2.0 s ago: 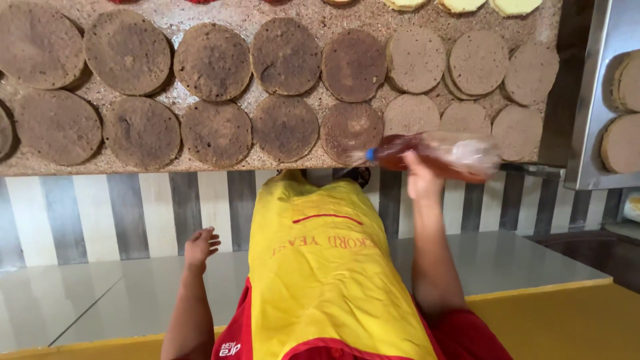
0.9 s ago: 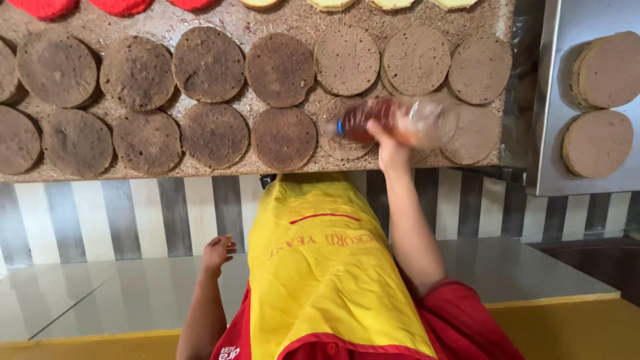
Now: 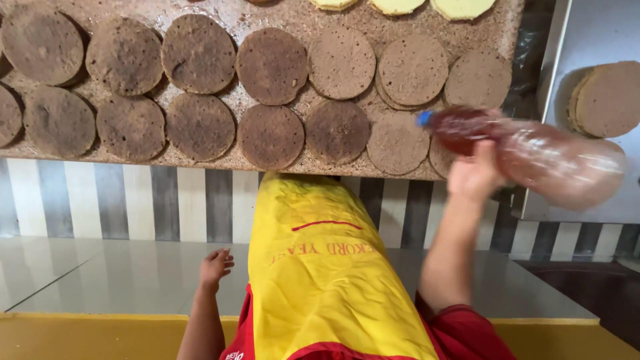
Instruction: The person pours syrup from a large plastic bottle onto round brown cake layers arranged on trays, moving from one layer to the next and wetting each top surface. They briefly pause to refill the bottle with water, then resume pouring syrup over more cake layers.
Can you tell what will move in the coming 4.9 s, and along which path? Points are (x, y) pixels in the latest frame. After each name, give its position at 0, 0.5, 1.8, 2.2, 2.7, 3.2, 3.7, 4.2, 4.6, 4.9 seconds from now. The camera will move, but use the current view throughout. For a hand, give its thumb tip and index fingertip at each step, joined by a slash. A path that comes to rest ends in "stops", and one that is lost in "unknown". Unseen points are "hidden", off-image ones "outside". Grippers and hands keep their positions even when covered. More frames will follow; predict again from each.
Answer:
large clear plastic syrup bottle with blue cap: (525, 152) (465, 49) (541, 71) (536, 34) (528, 48) (579, 56) (498, 80) (501, 165) (484, 180) (476, 153)
left hand: (228, 249)/(230, 251) (208, 220)/(213, 224) (223, 214)/(225, 217) (250, 224)/(252, 227) (270, 230)/(270, 232) (283, 237)/(283, 239) (260, 241)/(263, 240) (249, 216)/(252, 218) (236, 215)/(239, 216) (246, 226)/(247, 228)
right hand: (482, 141)/(501, 115) (425, 40)/(441, 29) (493, 62)/(518, 54) (499, 27)/(511, 22) (499, 47)/(531, 29) (541, 50)/(568, 30) (452, 80)/(471, 52) (464, 155)/(489, 139) (450, 171)/(462, 162) (450, 146)/(479, 132)

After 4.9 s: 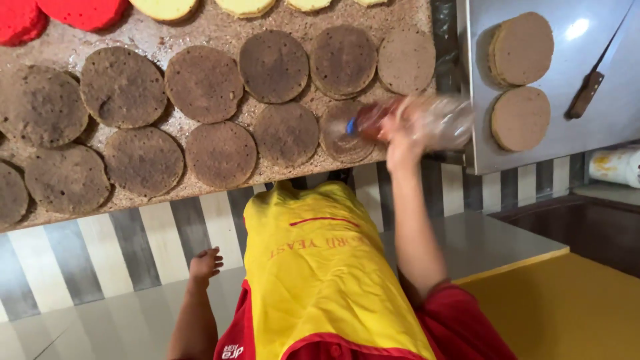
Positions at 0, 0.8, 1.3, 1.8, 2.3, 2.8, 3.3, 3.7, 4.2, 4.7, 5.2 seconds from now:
large clear plastic syrup bottle with blue cap: (413, 122) (539, 123) (493, 99) (496, 140) (567, 114) (536, 33) (532, 5) (539, 34) outside outside outside
left hand: (216, 246)/(218, 249) (256, 238)/(257, 240) (265, 230)/(265, 232) (268, 221)/(267, 223) (280, 225)/(280, 227) (272, 256)/(272, 259) (245, 223)/(246, 224) (252, 227)/(251, 230) (288, 214)/(286, 218) (318, 212)/(317, 215) (316, 217)/(315, 222)
right hand: (388, 120)/(412, 102) (494, 117)/(515, 98) (470, 99)/(480, 92) (467, 137)/(471, 123) (531, 107)/(540, 99) (492, 33)/(513, 14) outside (497, 33)/(508, 26) outside (628, 11)/outside (634, 46)/(639, 37)

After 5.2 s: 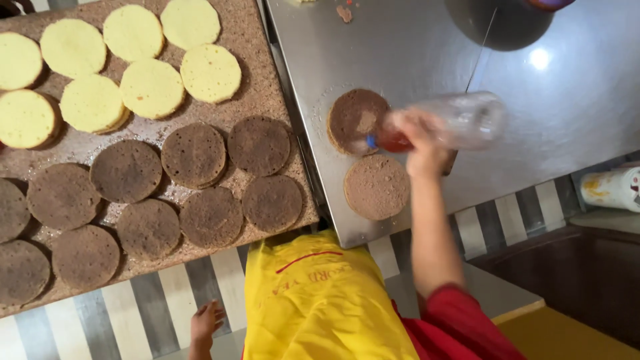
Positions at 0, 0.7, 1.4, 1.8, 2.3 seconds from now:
large clear plastic syrup bottle with blue cap: (442, 123) (517, 188) (489, 182) (503, 173) (554, 183)
left hand: (215, 298)/(219, 301) (236, 295)/(238, 296) (258, 311)/(261, 310) (259, 321)/(261, 320) (233, 345)/(236, 344)
right hand: (415, 118)/(425, 107) (479, 180)/(488, 156) (456, 176)/(453, 175) (465, 174)/(478, 153) (579, 186)/(566, 161)

